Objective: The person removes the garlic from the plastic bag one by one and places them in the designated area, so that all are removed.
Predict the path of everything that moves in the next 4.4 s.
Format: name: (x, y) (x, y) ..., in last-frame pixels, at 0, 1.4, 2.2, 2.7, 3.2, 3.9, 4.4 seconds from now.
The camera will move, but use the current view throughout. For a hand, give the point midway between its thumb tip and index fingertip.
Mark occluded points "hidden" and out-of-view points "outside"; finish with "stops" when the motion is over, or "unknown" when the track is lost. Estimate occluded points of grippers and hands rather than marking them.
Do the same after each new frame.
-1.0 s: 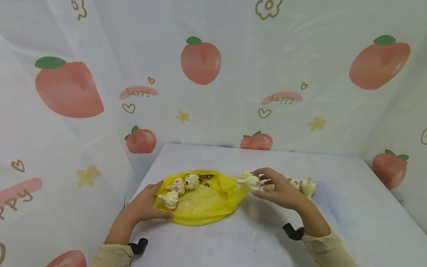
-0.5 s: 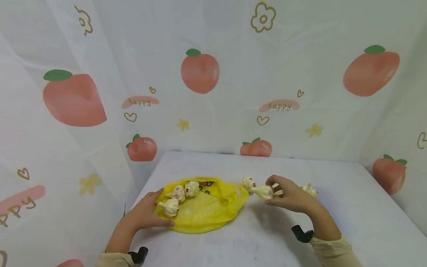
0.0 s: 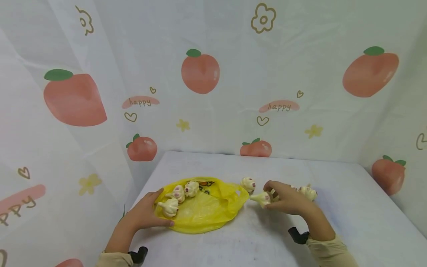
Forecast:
right hand: (262, 202) (253, 201) (212, 191) (179, 200) (166, 207) (166, 211) (174, 202)

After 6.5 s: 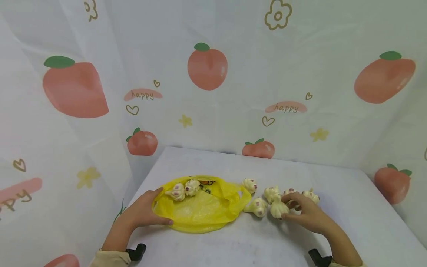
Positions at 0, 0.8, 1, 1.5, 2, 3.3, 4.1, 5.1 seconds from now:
white garlic bulb: (177, 192) (177, 192) (177, 192) (177, 192) (177, 192) (176, 194) (177, 193) (193, 187)
right hand: (280, 210) (278, 201) (268, 197) (226, 190) (192, 189) (170, 198) (172, 197) (190, 190)

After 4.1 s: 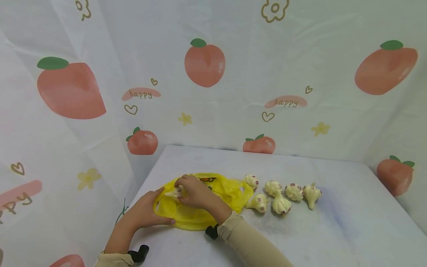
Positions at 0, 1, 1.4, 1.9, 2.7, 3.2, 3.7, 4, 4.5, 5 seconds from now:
white garlic bulb: (178, 192) (194, 186) (200, 187) (210, 187) (224, 187) (232, 189) (238, 190) (240, 190) (242, 190) (247, 190)
right hand: (174, 196) (191, 189) (198, 190) (208, 191) (223, 192) (231, 192) (237, 193) (239, 194) (241, 193) (247, 194)

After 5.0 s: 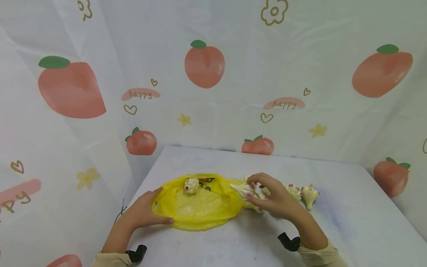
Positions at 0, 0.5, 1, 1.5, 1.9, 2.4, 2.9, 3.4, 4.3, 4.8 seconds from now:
white garlic bulb: (246, 191) (255, 192) (271, 193) (288, 195) (298, 198) (298, 205) (298, 206) stops
right hand: (246, 194) (256, 195) (273, 194) (291, 195) (300, 199) (299, 204) (298, 204) (302, 202) (275, 189) (256, 186)

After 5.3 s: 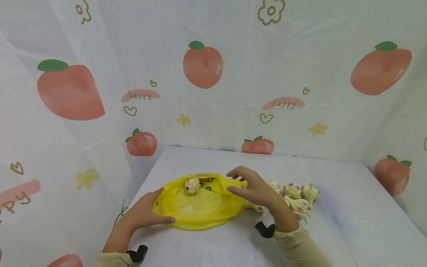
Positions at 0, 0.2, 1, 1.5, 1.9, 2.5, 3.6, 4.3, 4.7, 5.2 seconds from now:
white garlic bulb: (191, 185) (191, 185) (192, 186) (191, 186) (190, 188) (190, 190) (195, 191) (205, 190) (211, 190) (225, 193)
right hand: (225, 185) (211, 188) (187, 186) (185, 188) (184, 192) (188, 191) (194, 192) (205, 190) (212, 190) (227, 194)

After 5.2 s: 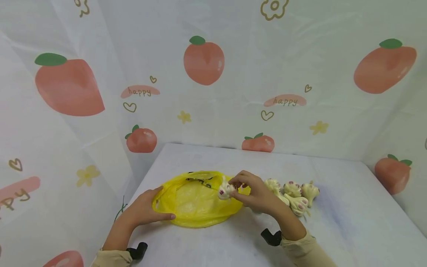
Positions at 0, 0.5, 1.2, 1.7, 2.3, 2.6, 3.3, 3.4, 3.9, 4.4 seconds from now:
white garlic bulb: (225, 191) (240, 192) (255, 191) (270, 190) (294, 193) (304, 195) (324, 206) (323, 208) (316, 213) (316, 215)
right hand: (227, 192) (242, 194) (258, 193) (273, 192) (299, 196) (311, 198) (329, 210) (328, 211) (320, 214) (323, 209)

